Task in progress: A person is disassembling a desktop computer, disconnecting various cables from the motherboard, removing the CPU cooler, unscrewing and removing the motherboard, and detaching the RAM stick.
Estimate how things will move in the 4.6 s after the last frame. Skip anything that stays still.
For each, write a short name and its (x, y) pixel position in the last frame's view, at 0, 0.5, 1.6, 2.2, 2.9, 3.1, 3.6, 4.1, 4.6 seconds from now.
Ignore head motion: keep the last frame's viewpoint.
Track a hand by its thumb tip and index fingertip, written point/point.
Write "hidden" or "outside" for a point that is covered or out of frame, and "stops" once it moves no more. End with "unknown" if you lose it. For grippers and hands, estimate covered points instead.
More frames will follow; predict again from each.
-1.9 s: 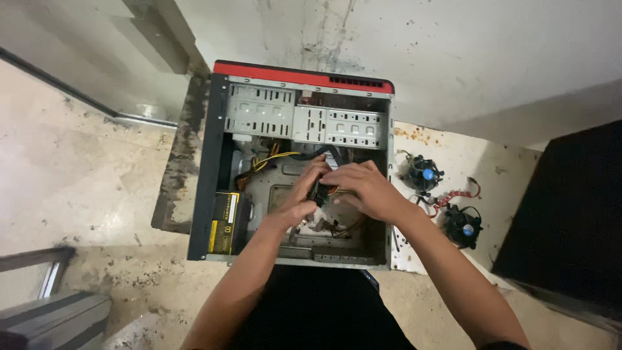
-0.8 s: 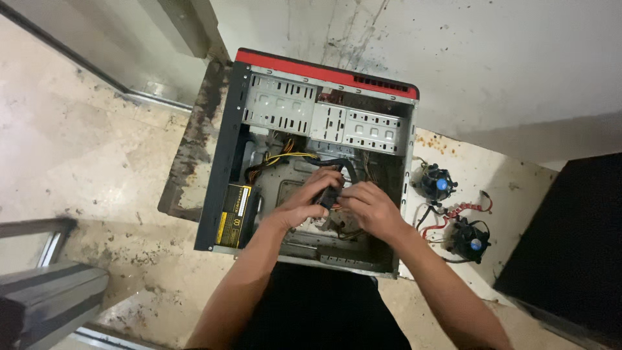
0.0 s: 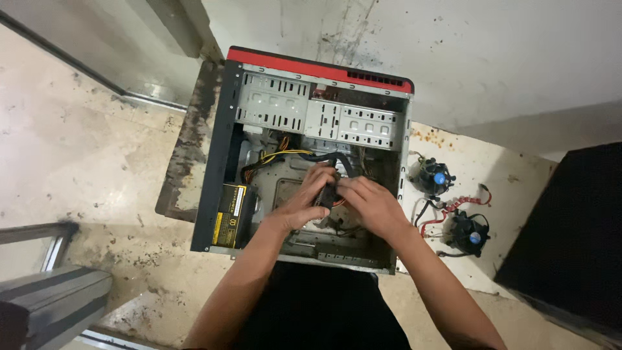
black motherboard: (326, 197) (330, 199) (315, 216) (332, 229) stops
green RAM stick: hidden hidden (299, 187) (324, 198) (320, 193) (320, 194) (318, 198) (318, 202) (321, 197)
square silver CPU chip: hidden hidden (303, 217) (324, 228) (318, 223) (318, 224) (315, 227) (317, 230) (320, 226)
black sleeved power cable: (337, 157) (339, 161) hidden (307, 169) stops
left hand: (332, 210)/(336, 182) (333, 210)/(339, 178) (252, 194)/(288, 181) (283, 182)/(295, 165) (287, 185)/(293, 171) (287, 186)/(295, 172) (279, 197)/(292, 184) (278, 200)/(290, 186) (286, 200)/(295, 178)
right hand: (343, 200)/(340, 191) (348, 203)/(346, 203) (367, 183)/(349, 167) (366, 192)/(360, 193) (357, 192)/(361, 205) (361, 192)/(362, 208) (363, 196)/(359, 207) (356, 194)/(353, 208) (360, 188)/(354, 201)

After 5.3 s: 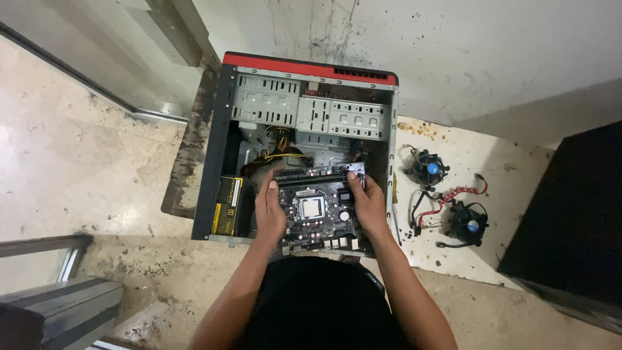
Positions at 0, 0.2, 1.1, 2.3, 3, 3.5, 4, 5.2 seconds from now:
black motherboard: (320, 208) (320, 208) (318, 209) (319, 210) (318, 211) (314, 204) (311, 202) (325, 164)
green RAM stick: (313, 181) (313, 181) (311, 182) (321, 168) (362, 187) (456, 214) (432, 204) (430, 209)
square silver CPU chip: (311, 208) (311, 208) (310, 208) (312, 208) (312, 208) (304, 205) (302, 203) (319, 176)
left hand: (268, 188)/(279, 173) (269, 186)/(274, 171) (266, 186)/(272, 173) (271, 183)/(275, 171) (269, 182)/(274, 169) (261, 184)/(268, 173) (258, 180)/(262, 167) (288, 176)/(263, 174)
right hand: (345, 170)/(342, 185) (347, 171)/(344, 185) (346, 170)/(343, 184) (352, 169)/(345, 168) (371, 185)/(368, 174) (453, 222)/(443, 228) (417, 216)/(433, 216) (355, 198)/(362, 174)

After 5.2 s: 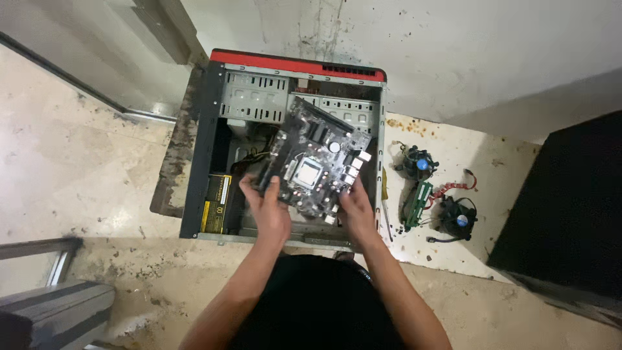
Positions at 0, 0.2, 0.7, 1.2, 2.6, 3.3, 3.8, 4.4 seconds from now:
black motherboard: (314, 160) (321, 164) (317, 180) (314, 181) (319, 180) (309, 175) stops
square silver CPU chip: (308, 173) (315, 177) (315, 192) stops
left hand: (277, 173)/(252, 171) (286, 187)/(265, 184) (301, 183)/(287, 169) (298, 185)/(275, 162) (317, 199)/(281, 153) (289, 175)/(274, 153) (288, 178)/(271, 156) (287, 178)/(269, 154)
right hand: (344, 194)/(351, 170) (358, 186)/(357, 172) (356, 189)/(353, 174) (350, 183)/(345, 168) (360, 182)/(355, 173) (314, 201)/(314, 181) (315, 196)/(315, 184) (322, 200)/(318, 191)

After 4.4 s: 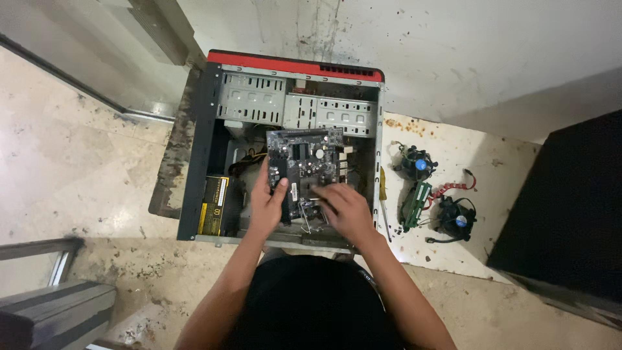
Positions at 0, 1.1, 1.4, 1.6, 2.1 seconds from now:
black motherboard: (305, 173) (298, 173) (311, 178) (332, 190) (360, 198)
square silver CPU chip: (314, 191) (391, 216) (389, 214) (396, 212) hidden
left hand: (284, 179)/(266, 155) (268, 180)/(249, 159) (288, 181)/(268, 154) (313, 186)/(290, 156) (352, 226)/(309, 161)
right hand: (319, 201)/(315, 192) (388, 221)/(391, 219) (388, 216)/(390, 216) (402, 213)/(403, 209) (385, 239)/(396, 209)

